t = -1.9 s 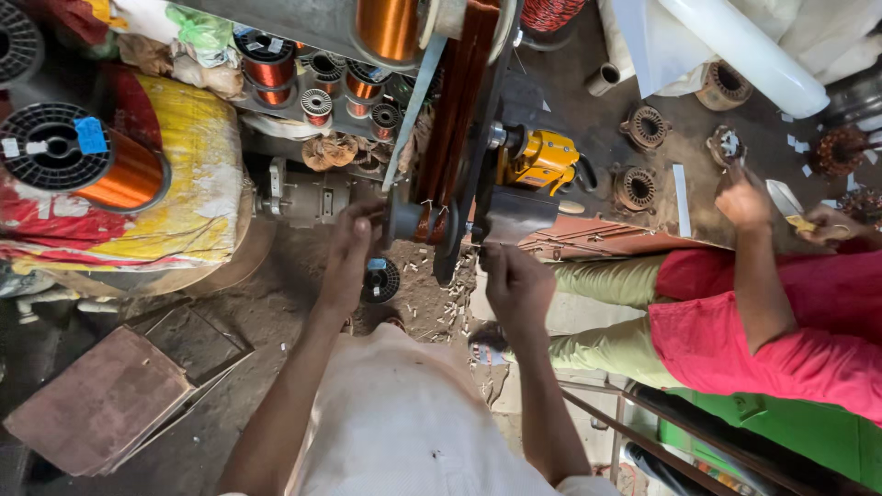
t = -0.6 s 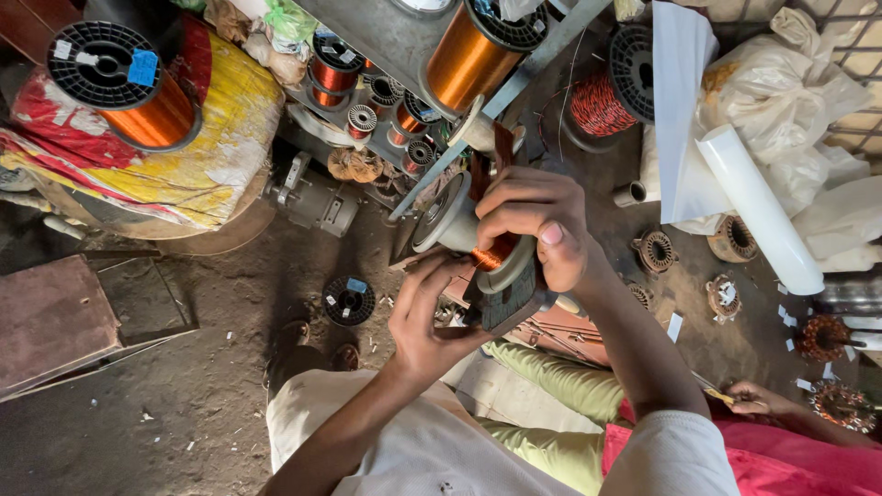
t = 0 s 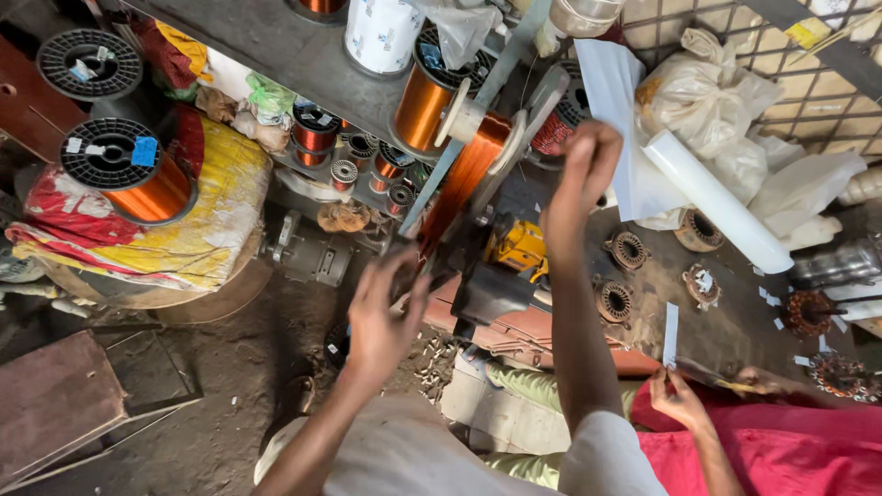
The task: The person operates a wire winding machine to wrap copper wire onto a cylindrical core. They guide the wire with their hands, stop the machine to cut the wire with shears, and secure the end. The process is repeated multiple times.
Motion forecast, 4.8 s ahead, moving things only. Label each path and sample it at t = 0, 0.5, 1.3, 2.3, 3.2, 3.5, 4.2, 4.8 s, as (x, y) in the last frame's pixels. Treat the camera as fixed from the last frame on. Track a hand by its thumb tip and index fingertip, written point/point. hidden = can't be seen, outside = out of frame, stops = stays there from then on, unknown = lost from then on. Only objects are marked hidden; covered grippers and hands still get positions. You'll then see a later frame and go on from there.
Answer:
winding frame with copper coil: (462, 186) (471, 208) (462, 220) (459, 210) (462, 197) (455, 189) (455, 193) (448, 198)
left hand: (422, 282)/(406, 252) (490, 240)/(440, 196) (481, 262)/(437, 225) (380, 310)/(400, 309) (392, 274)/(397, 282) (389, 279)/(391, 285) (376, 314)/(381, 317) (367, 318)/(368, 323)
right hand: (586, 140)/(582, 131) (550, 161)/(467, 181) (520, 201)/(460, 207) (424, 308)/(437, 292) (504, 233)/(495, 214) (571, 241)/(566, 230) (545, 307)/(550, 304) (565, 284)/(560, 298)

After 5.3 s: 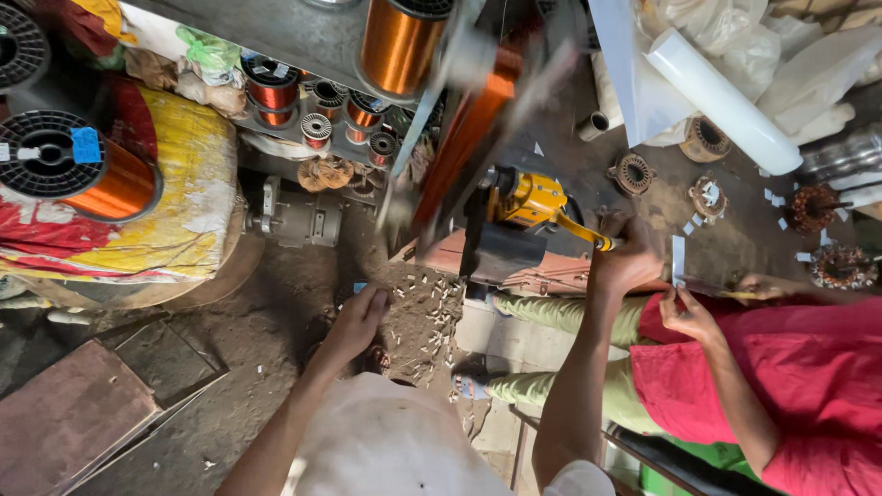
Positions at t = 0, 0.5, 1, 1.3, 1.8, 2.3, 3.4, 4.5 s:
winding frame with copper coil: (469, 138) (449, 188) (460, 150) (459, 149) (480, 142) (490, 149) (457, 157) (457, 173)
yellow crank handle: (584, 233) (588, 186) (561, 210) (552, 231) (584, 215) (558, 206) (570, 181) (577, 179)
left hand: (384, 298)/(390, 300) (380, 299)/(385, 301) (375, 328)/(381, 332) (376, 333)/(381, 336) (374, 329)/(380, 333) (368, 338)/(375, 339) (375, 339)/(381, 342) (373, 345)/(376, 342)
right hand: (618, 215)/(617, 234) (607, 160)/(610, 161) (552, 211)/(563, 208) (556, 248)/(556, 247) (618, 195)/(612, 204) (557, 194)/(567, 190) (569, 181)/(578, 180) (584, 169)/(594, 167)

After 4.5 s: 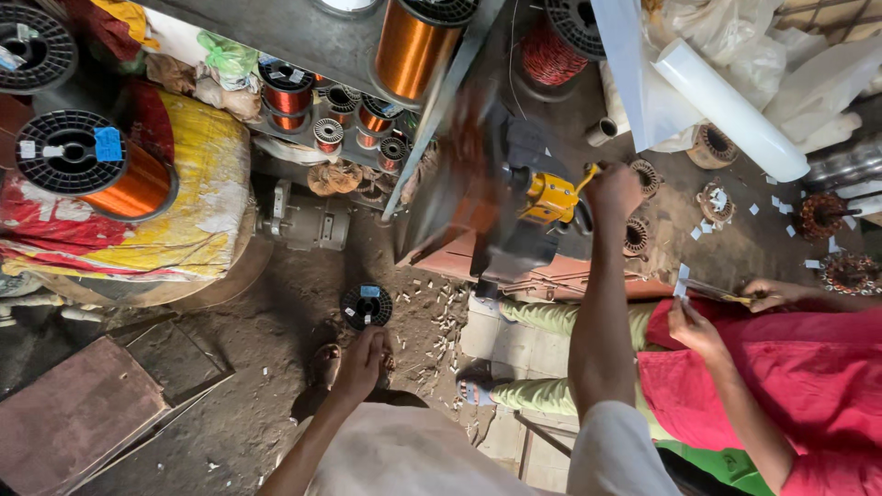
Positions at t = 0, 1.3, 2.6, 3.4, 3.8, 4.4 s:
winding frame with copper coil: (466, 172) (491, 141) (499, 140) (462, 164) (470, 137) (465, 150)
yellow crank handle: (584, 180) (568, 190) (566, 202) (591, 185) (568, 203) (588, 224)
right hand: (592, 170)/(601, 168) (573, 175)/(577, 174) (562, 202)/(571, 201) (615, 158)/(622, 158) (555, 211)/(566, 209) (629, 204)/(623, 217)

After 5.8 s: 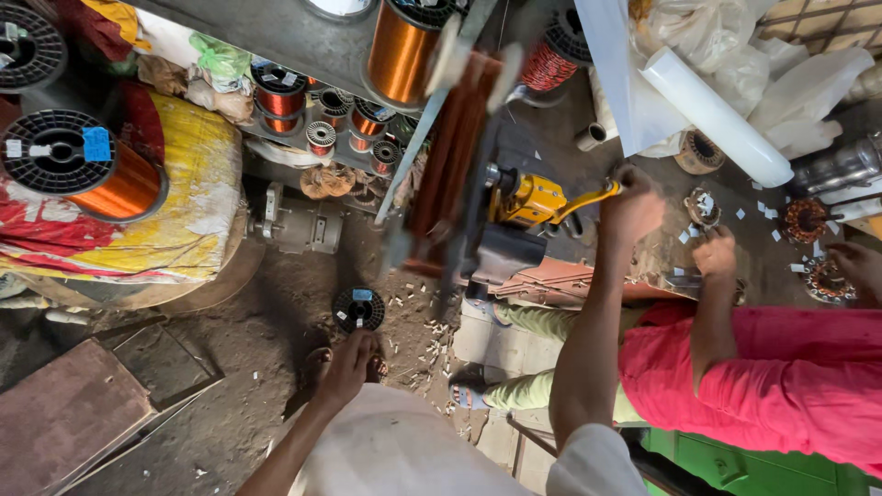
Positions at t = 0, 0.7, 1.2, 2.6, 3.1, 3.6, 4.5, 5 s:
winding frame with copper coil: (458, 154) (458, 159) (455, 182) (474, 174) (459, 176) (482, 164) (455, 171) (456, 160)
yellow crank handle: (586, 200) (556, 220) (585, 206) (588, 192) (578, 177) (559, 212) (557, 220) (563, 218)
right hand: (622, 174)/(619, 177) (561, 248)/(557, 242) (622, 188)/(616, 191) (620, 169)/(617, 177) (591, 157)/(597, 160) (546, 205)/(556, 198) (557, 238)/(547, 227) (478, 321)/(469, 290)

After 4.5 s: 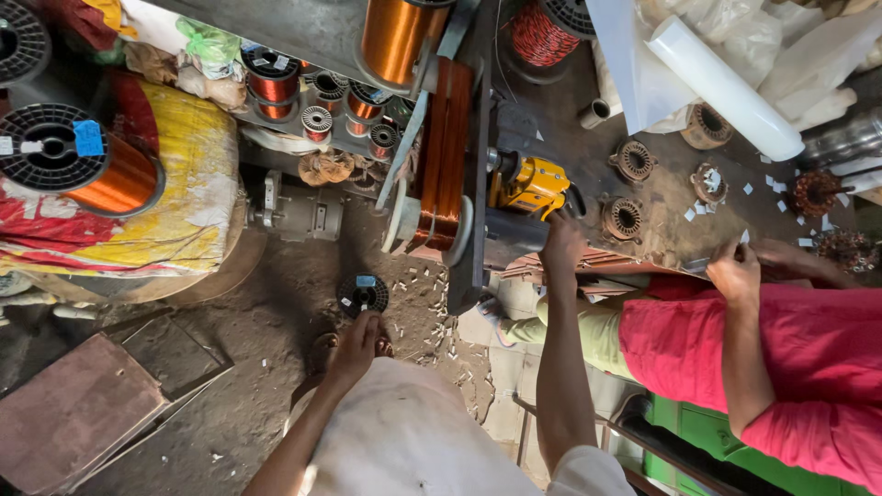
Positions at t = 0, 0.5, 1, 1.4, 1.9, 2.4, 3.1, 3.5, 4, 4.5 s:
winding frame with copper coil: (448, 158) (446, 149) (459, 152) (450, 142) (456, 138) (453, 125) (407, 117) (423, 126) (460, 134) (456, 130)
left hand: (377, 321)/(380, 320) (370, 345)/(376, 336) (377, 329)/(381, 330) (382, 310)/(389, 306) (369, 298)/(377, 287) (416, 195)/(423, 175) (412, 199)/(424, 186) (413, 200)/(422, 177) (410, 201)/(420, 165) (374, 179)/(412, 107)
right hand: (554, 225)/(544, 214) (473, 315)/(464, 284) (499, 289)/(483, 254) (434, 258)/(444, 255) (393, 299)/(383, 293) (383, 291)/(376, 281) (565, 228)/(571, 222) (546, 263)/(538, 266) (367, 240)/(367, 223) (381, 323)/(381, 315)

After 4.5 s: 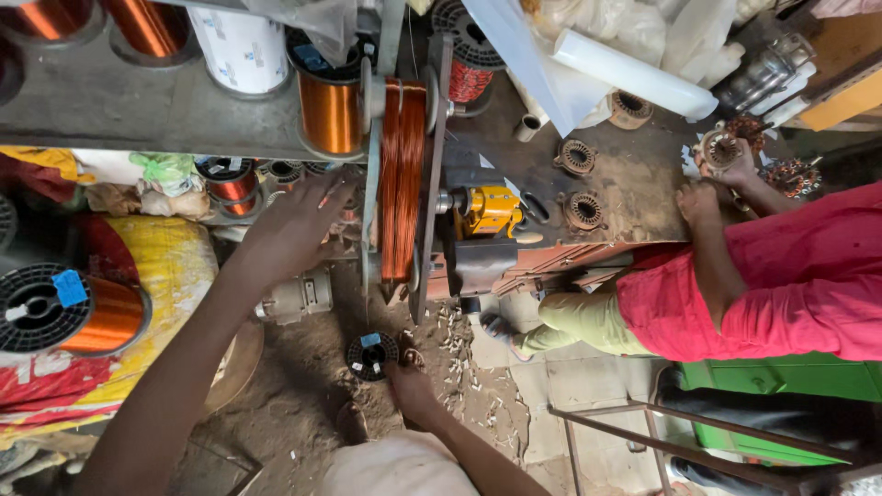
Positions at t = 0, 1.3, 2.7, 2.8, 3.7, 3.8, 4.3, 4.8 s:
winding frame with copper coil: (404, 186) (391, 218) (406, 198) (402, 200) (404, 208) stops
short piece of tie wire: hidden hidden (459, 204) (413, 238) (399, 251) (399, 229) (406, 218) (399, 226)
left hand: (343, 253)/(358, 179) (362, 285)/(370, 293) (404, 252)/(382, 215) (404, 255)/(383, 219) (390, 247)/(389, 233) (378, 244)/(375, 232) (396, 222)/(394, 209) (395, 237)/(387, 225)
right hand: (392, 381)/(390, 373) (556, 269)/(554, 264) (474, 211)/(473, 200) (437, 239)/(432, 226) (404, 240)/(402, 223) (411, 237)/(405, 212) (419, 231)/(417, 213) (408, 233)/(401, 215)

